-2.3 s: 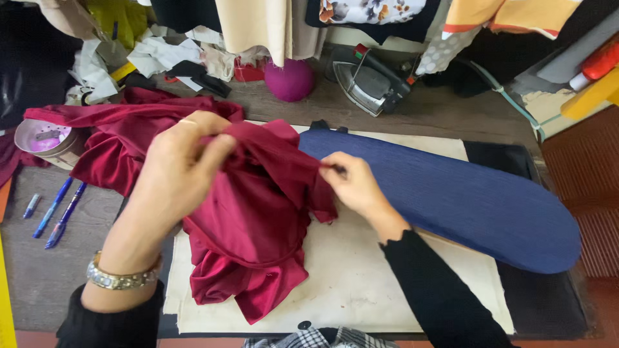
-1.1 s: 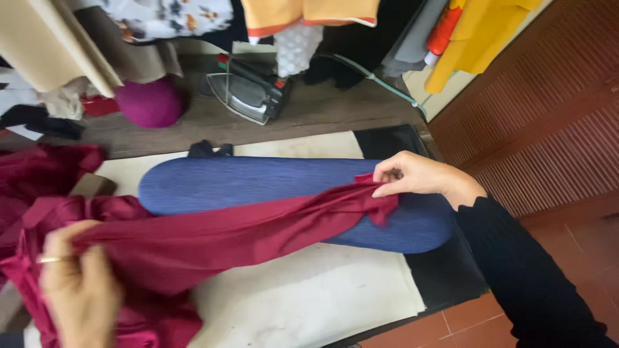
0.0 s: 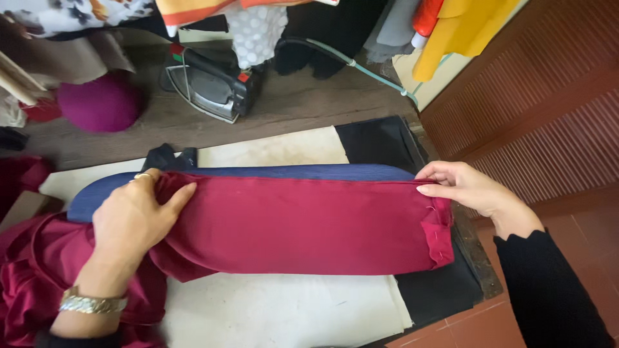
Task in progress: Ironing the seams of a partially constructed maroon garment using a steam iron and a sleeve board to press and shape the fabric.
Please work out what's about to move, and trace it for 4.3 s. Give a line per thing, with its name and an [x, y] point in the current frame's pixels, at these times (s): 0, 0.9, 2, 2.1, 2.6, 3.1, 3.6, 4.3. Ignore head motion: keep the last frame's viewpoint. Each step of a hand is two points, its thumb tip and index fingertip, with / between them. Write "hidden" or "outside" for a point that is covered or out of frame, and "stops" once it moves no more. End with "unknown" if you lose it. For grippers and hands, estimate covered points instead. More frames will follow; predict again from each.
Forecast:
maroon garment: [222, 237] [208, 214] [253, 242] [247, 241] [170, 245] [163, 256] [174, 254] [214, 243]
steam iron: [211, 87] [211, 87] [385, 131] [375, 152] [351, 206] [254, 192] [233, 190] [383, 195]
left hand: [195, 192]/[163, 190] [200, 199]/[171, 205] [182, 174]/[172, 185] [182, 173]/[173, 184] [165, 167]/[152, 172] [156, 198]/[143, 219] [137, 177]/[137, 202] [128, 181]/[127, 204]
right hand: [420, 194]/[414, 190] [243, 22]/[211, 33] [368, 99]/[392, 111] [364, 133]/[383, 139] [340, 207]/[354, 209] [239, 197]/[286, 183] [212, 191]/[260, 179] [383, 194]/[413, 193]

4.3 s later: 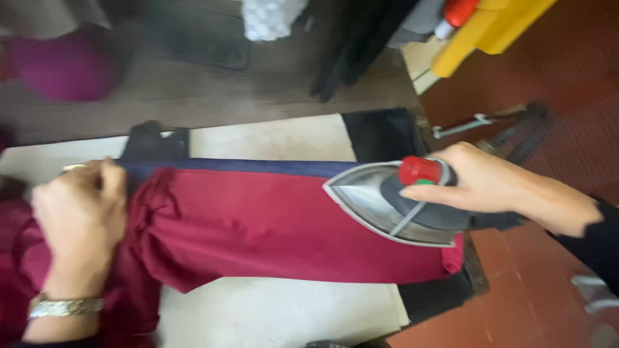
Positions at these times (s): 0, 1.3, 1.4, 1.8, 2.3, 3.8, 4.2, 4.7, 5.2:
maroon garment: [208, 237] [204, 234] [199, 235] [167, 239] [29, 274] outside [2, 302] [16, 305] [34, 293]
steam iron: [406, 201] [401, 193] [402, 190] [314, 104] [250, 87] [257, 87] stops
black fabric scrap: [155, 144] [155, 144] [155, 144] [155, 144] [155, 144] outside outside outside hidden
left hand: [106, 165]/[105, 191] [99, 168]/[99, 199] [98, 170]/[101, 196] [110, 175]/[114, 205] [116, 175]/[120, 206] [118, 197]/[122, 210] [119, 189]/[124, 207] [141, 197]/[139, 211] [105, 194]/[112, 206]
right hand: [405, 199]/[437, 200] [399, 187]/[425, 188] [398, 176]/[419, 180] [278, 79]/[318, 76] [216, 75]/[245, 64] outside outside outside outside

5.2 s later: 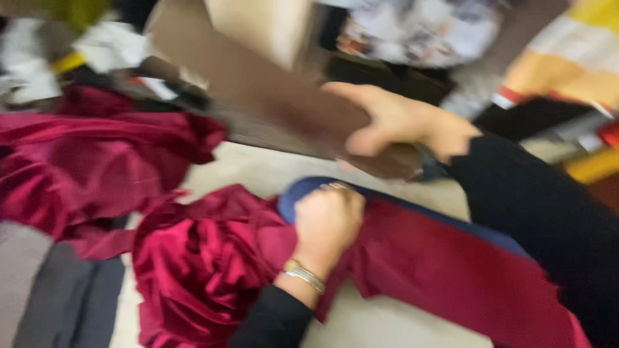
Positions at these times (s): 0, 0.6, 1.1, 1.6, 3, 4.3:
maroon garment: [280, 256] [337, 261] [343, 252] [352, 250] [346, 273] [292, 337]
wooden tailor's clapper: [285, 102] [440, 225] [436, 232] [473, 255] hidden [501, 221]
left hand: [350, 202]/[344, 211] [347, 194]/[334, 208] [329, 187]/[314, 201] [323, 185]/[307, 204] [356, 192]/[339, 212] outside
right hand: [340, 159]/[318, 118] [488, 264]/[482, 230] [496, 274]/[489, 239] [529, 296]/[525, 264] [510, 225]/[499, 217] outside/[381, 329]

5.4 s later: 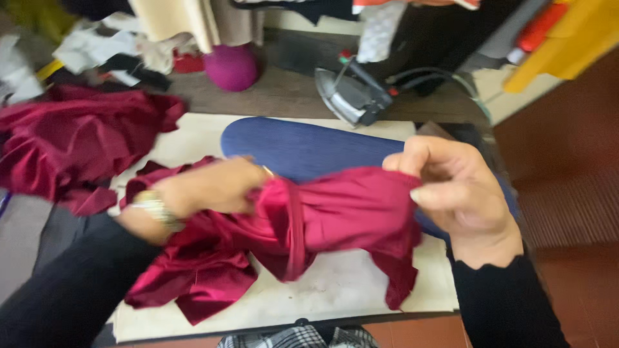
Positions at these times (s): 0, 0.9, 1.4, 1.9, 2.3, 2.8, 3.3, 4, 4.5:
maroon garment: [271, 227] [222, 229] [228, 224] [219, 225] [221, 224] [218, 229] [239, 222] [220, 229] [211, 220]
left hand: [249, 205]/[270, 198] [252, 239]/[252, 225] [186, 176]/[186, 164] [172, 193]/[176, 177] [186, 202]/[189, 190] [263, 189]/[278, 181] [215, 222]/[210, 199] [215, 176]/[231, 172] [181, 155]/[195, 148]
right hand: [412, 199]/[414, 195] [321, 202]/[320, 200] [314, 192]/[311, 186] [292, 187]/[289, 191] [295, 195]/[286, 187] [314, 216]/[308, 205] [339, 191]/[339, 177] [284, 215]/[278, 194] [295, 225]/[296, 218]

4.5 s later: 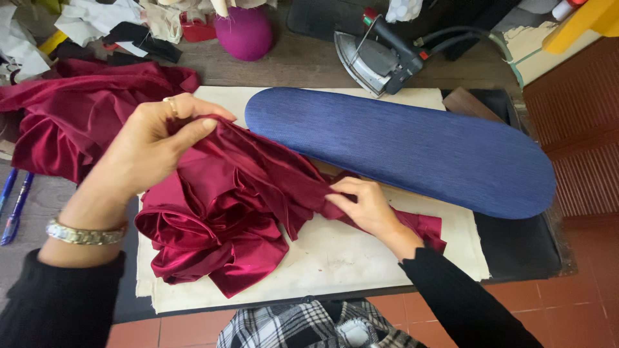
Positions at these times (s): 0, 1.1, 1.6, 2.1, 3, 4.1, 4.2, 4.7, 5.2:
maroon garment: [247, 198] [274, 206] [451, 221] [494, 199] [484, 205] [503, 238] [486, 216] [488, 205] [477, 202]
left hand: [219, 130]/[233, 122] [251, 187]/[248, 186] [444, 183]/[437, 185] [465, 117]/[448, 125] [536, 178]/[530, 169] [542, 207]/[523, 207] [511, 186]/[498, 186] [515, 165]/[503, 168] [478, 162]/[482, 140]
right hand: [328, 202]/[327, 194] [388, 208]/[382, 203] outside [614, 192]/[602, 194] [563, 190]/[564, 188] [604, 205]/[597, 208] [577, 181]/[573, 185] [569, 173]/[566, 176] [541, 167]/[547, 169]

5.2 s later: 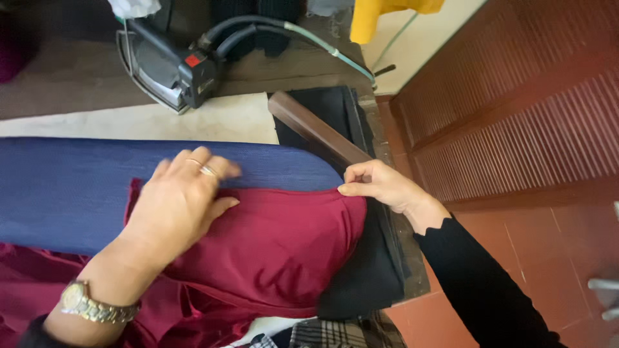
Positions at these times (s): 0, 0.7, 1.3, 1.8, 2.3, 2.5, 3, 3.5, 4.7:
maroon garment: [232, 266] [214, 265] [212, 270] [210, 269] [189, 289] [178, 301] [201, 327] outside [229, 273]
left hand: [232, 210]/[230, 180] [298, 252]/[313, 207] [308, 248]/[313, 204] [309, 247]/[321, 207] [331, 257]/[334, 264] [325, 299]/[325, 313] outside outside [199, 181]/[183, 177]
right hand: [339, 195]/[346, 196] [375, 200]/[368, 196] [360, 226]/[344, 205] [341, 211]/[344, 202] [359, 251]/[360, 237] [360, 275]/[366, 274] [364, 325]/[360, 322] outside [343, 199]/[348, 204]

